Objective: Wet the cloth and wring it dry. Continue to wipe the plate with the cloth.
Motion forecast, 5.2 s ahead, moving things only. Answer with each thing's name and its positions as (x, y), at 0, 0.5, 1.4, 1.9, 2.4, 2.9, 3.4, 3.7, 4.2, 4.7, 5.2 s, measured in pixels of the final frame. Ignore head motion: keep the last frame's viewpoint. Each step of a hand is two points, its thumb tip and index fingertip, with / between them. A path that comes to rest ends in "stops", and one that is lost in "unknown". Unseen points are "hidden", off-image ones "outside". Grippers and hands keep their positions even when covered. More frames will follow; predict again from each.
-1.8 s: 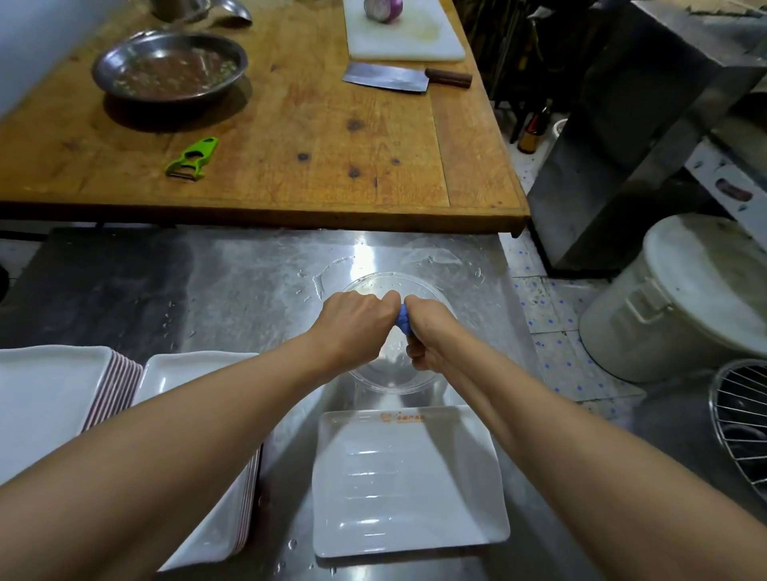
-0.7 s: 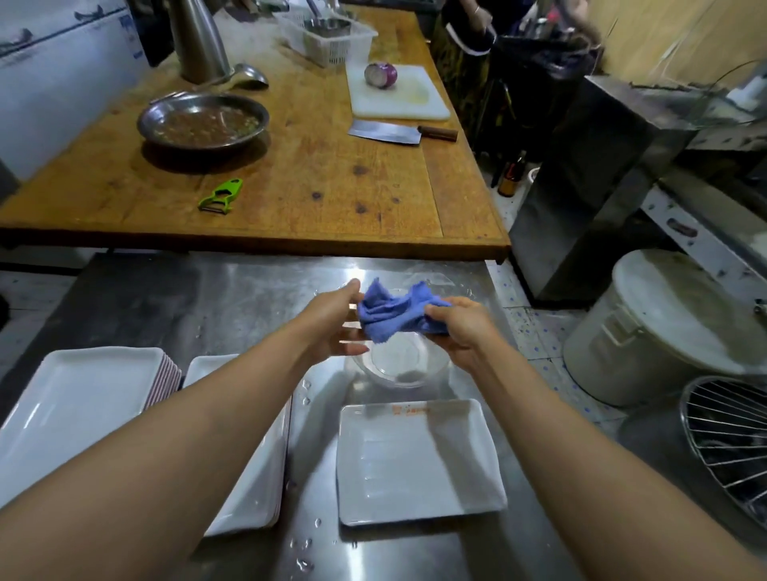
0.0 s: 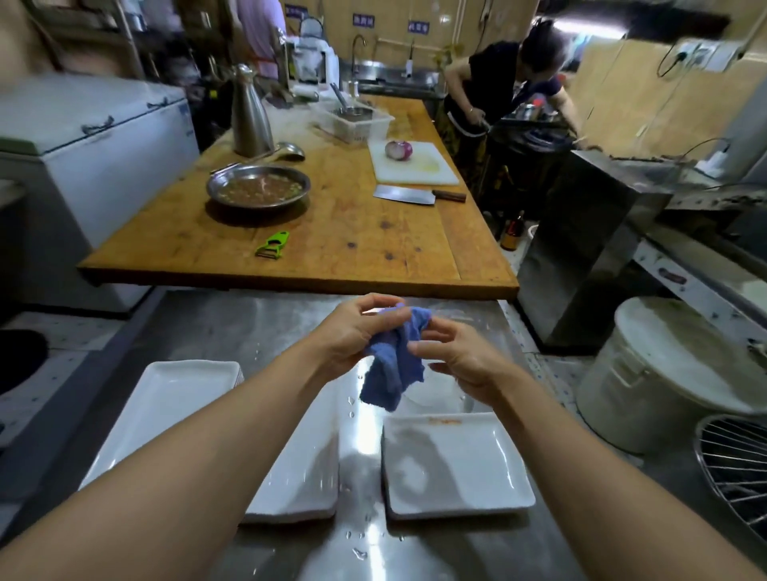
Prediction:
blue cloth: (394, 356) (328, 380) (264, 465) (276, 470) (280, 426) (288, 383) (318, 412) (311, 482) (267, 491) (307, 412) (285, 470)
left hand: (407, 314)/(408, 308) (301, 356)/(307, 353) (210, 457)/(216, 443) (213, 466)/(225, 447) (237, 460)/(240, 436) (248, 450)/(256, 424) (248, 449)/(254, 431) (242, 443)/(253, 431) (237, 459)/(248, 441) stops
right hand: (403, 350)/(397, 325) (344, 347)/(352, 325) (279, 473)/(273, 435) (274, 509)/(255, 490) (279, 454)/(263, 429) (287, 406)/(284, 385) (327, 426)/(322, 414) (322, 526)/(319, 511) (256, 510)/(242, 494) (308, 426)/(303, 400) (294, 484)/(273, 471)

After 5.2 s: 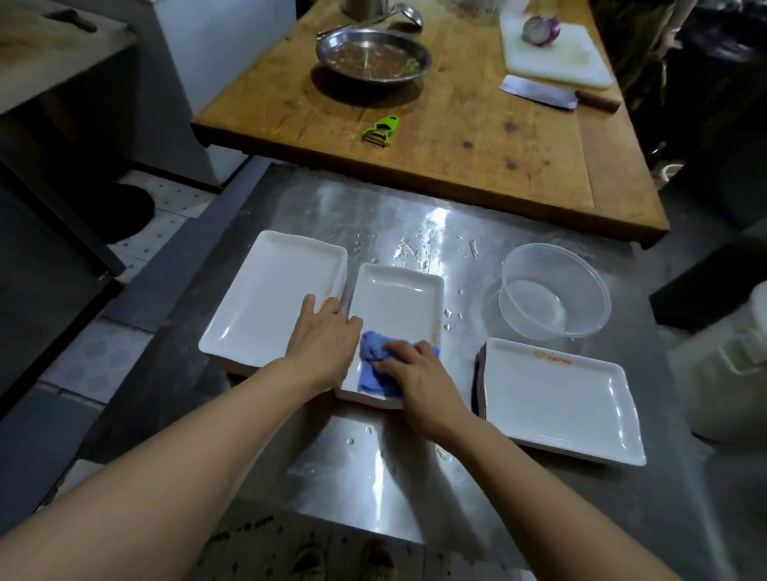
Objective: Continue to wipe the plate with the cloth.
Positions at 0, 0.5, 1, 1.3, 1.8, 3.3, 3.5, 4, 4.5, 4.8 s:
blue cloth: (383, 363) (443, 355) (459, 358) (479, 337) (491, 204) (547, 269) (550, 283) (588, 264) (471, 257) (446, 296)
white rectangular plate with red underside: (393, 332) (392, 335) (401, 332) (412, 308) (428, 264) (445, 234) (448, 239) (455, 331) (438, 325) (435, 306)
left hand: (344, 341)/(351, 328) (388, 391)/(380, 381) (354, 400)/(371, 397) (390, 339)/(392, 330) (390, 193)/(394, 205) (329, 190)/(354, 183) (331, 201)/(358, 191) (414, 250)/(430, 285) (411, 274)/(427, 288) (393, 274)/(414, 289)
right hand: (393, 379)/(371, 361) (462, 364)/(444, 343) (494, 372)/(468, 341) (501, 343)/(481, 312) (490, 208)/(502, 146) (563, 251)/(578, 215) (566, 260)/(572, 234) (580, 232)/(554, 215) (463, 309)/(436, 279) (441, 347)/(419, 320)

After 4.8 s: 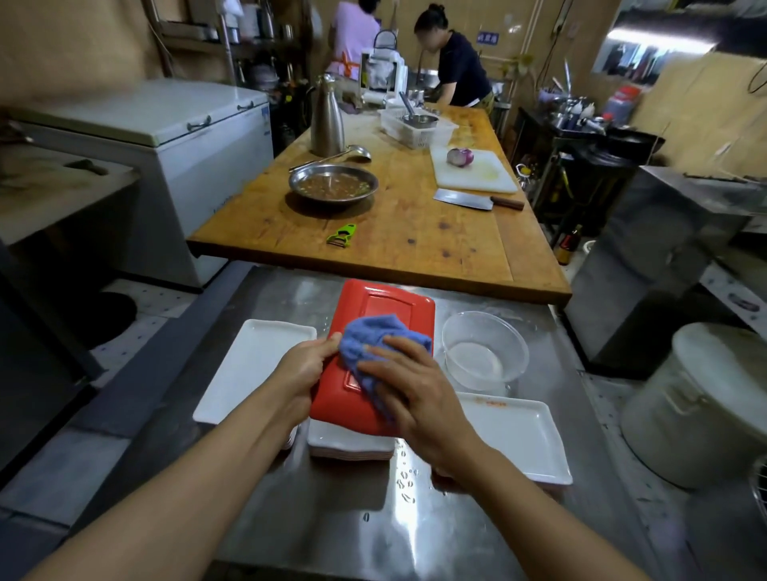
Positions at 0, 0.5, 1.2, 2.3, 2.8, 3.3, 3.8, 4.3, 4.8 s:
blue cloth: (378, 346) (414, 301) (383, 367) (614, 436) (603, 445) (588, 437) (454, 399) (398, 397) (395, 388)
white rectangular plate with red underside: (375, 357) (378, 364) (352, 348) (508, 420) (504, 432) stops
white rectangular plate with red underside: (350, 436) (350, 436) (350, 436) (350, 436) (350, 436) (350, 436) (350, 436) (350, 436) (344, 359)
left hand: (346, 337)/(362, 347) (339, 341)/(358, 347) (331, 338)/(342, 340) (475, 455)/(493, 447) (493, 481)/(495, 474) (500, 472)/(493, 457) (360, 407)/(337, 380) (317, 410)/(313, 383) (321, 412)/(318, 393)
right hand: (376, 381)/(361, 365) (423, 309)/(413, 287) (369, 405)/(365, 383) (623, 442)/(616, 423) (612, 445)/(603, 428) (599, 437)/(589, 417) (462, 398)/(453, 382) (405, 398)/(397, 384) (401, 387)/(394, 370)

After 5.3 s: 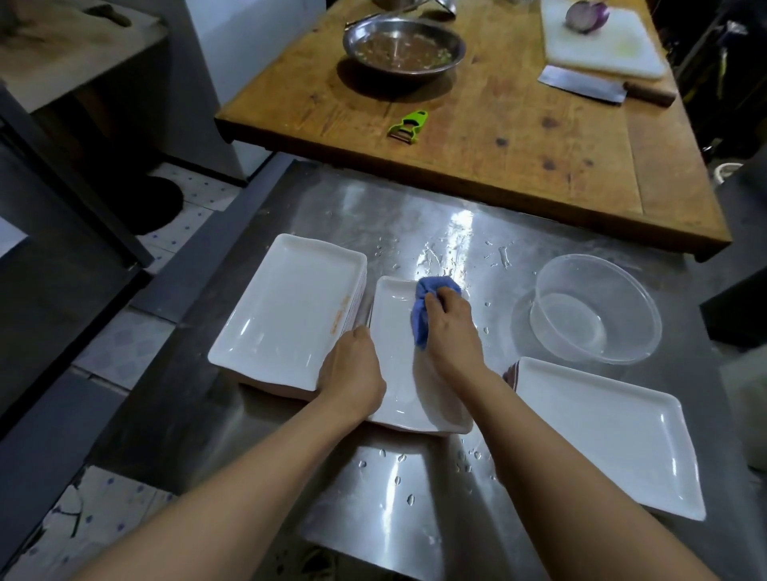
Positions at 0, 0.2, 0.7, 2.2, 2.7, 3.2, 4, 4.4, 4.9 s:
blue cloth: (430, 304) (410, 312) (390, 313) (457, 312) (436, 308) (463, 353) (392, 394) (494, 418) (583, 349)
white rectangular plate with red underside: (415, 356) (417, 354) (418, 358) (446, 349) (447, 369) (450, 340) (450, 323) (448, 320) (471, 388)
left hand: (362, 373)/(364, 343) (363, 366)/(365, 341) (363, 366)/(367, 343) (403, 351)/(390, 324) (397, 353)/(400, 333) (391, 330)/(400, 304) (375, 311)/(389, 286) (381, 313)/(396, 286) (417, 344)/(457, 343)
right hand: (429, 308)/(426, 303) (406, 332)/(397, 320) (404, 328)/(387, 316) (459, 322)/(457, 304) (437, 331)/(424, 298) (469, 356)/(458, 344) (399, 411)/(375, 406) (520, 464)/(493, 440) (604, 383)/(582, 363)

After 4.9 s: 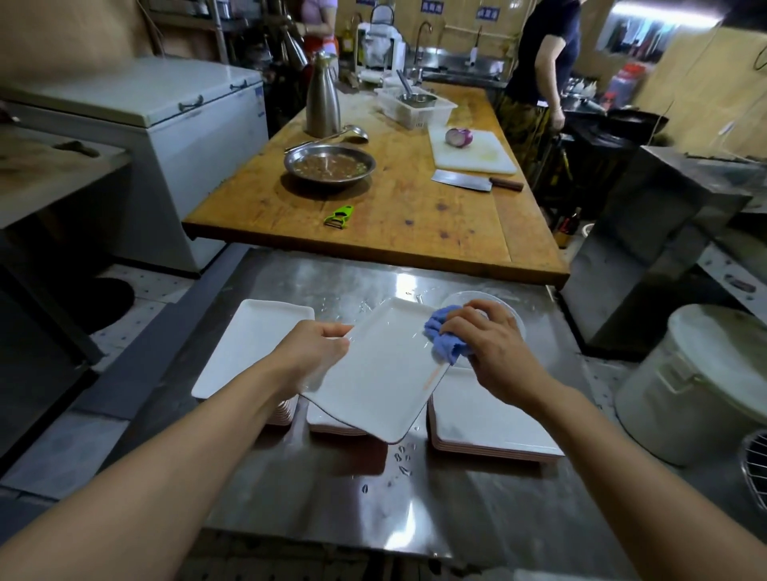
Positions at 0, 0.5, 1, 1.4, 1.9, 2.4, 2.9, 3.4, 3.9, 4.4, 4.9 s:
blue cloth: (446, 333) (488, 333) (426, 300) (401, 314) (468, 314) (503, 312) (453, 300) (443, 334) (432, 343) (405, 292) (476, 388)
white rectangular plate with red underside: (383, 367) (410, 336) (418, 343) (417, 349) (403, 326) (423, 336) (412, 332) (387, 315) (379, 316) (407, 343) (419, 341)
left hand: (347, 345)/(370, 338) (385, 316)/(372, 352) (388, 327)/(398, 311) (375, 336)/(387, 318) (350, 317)/(365, 302) (363, 282)/(406, 303) (378, 309)/(394, 312) (363, 297)/(373, 300) (359, 302)/(365, 297) (383, 317)/(397, 309) (392, 322)/(404, 314)
right hand: (462, 352)/(446, 341) (482, 342)/(472, 332) (428, 317)/(421, 276) (410, 314)/(393, 285) (483, 305)/(479, 275) (489, 299)/(487, 282) (457, 320)/(442, 291) (434, 364)/(429, 327) (431, 371)/(420, 330) (412, 300)/(396, 263) (481, 399)/(470, 370)

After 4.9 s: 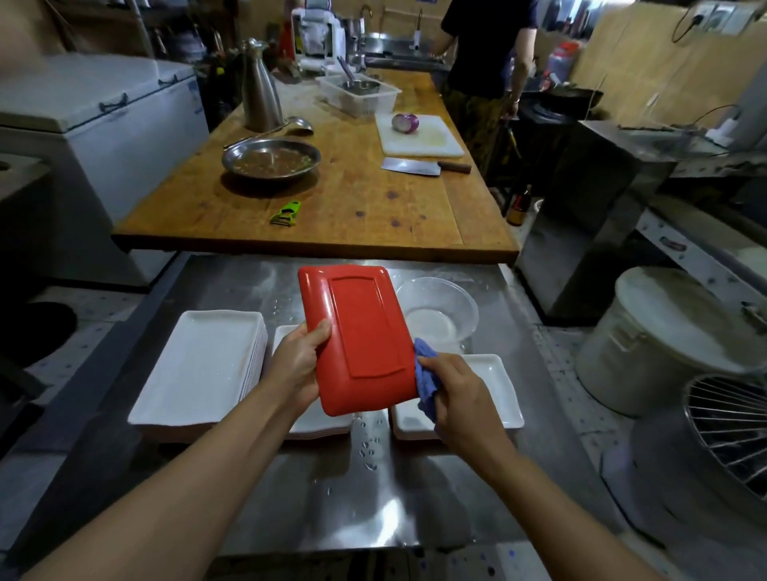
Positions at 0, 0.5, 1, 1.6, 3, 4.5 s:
blue cloth: (425, 376) (549, 368) (564, 386) (548, 383) (357, 381) (453, 340)
white rectangular plate with red underside: (358, 337) (459, 347) (468, 379) (460, 388) (441, 392) (441, 392)
white rectangular plate with red underside: (312, 395) (312, 395) (312, 395) (312, 395) (312, 395) (366, 303)
left hand: (334, 320)/(346, 310) (440, 355)/(434, 356) (453, 422)/(464, 416) (463, 416)/(463, 410) (281, 423)/(264, 381) (326, 330)/(340, 322)
right hand: (431, 386)/(419, 358) (558, 361)/(566, 330) (571, 382)/(572, 359) (555, 379)/(552, 356) (365, 375)/(358, 356) (466, 334)/(462, 316)

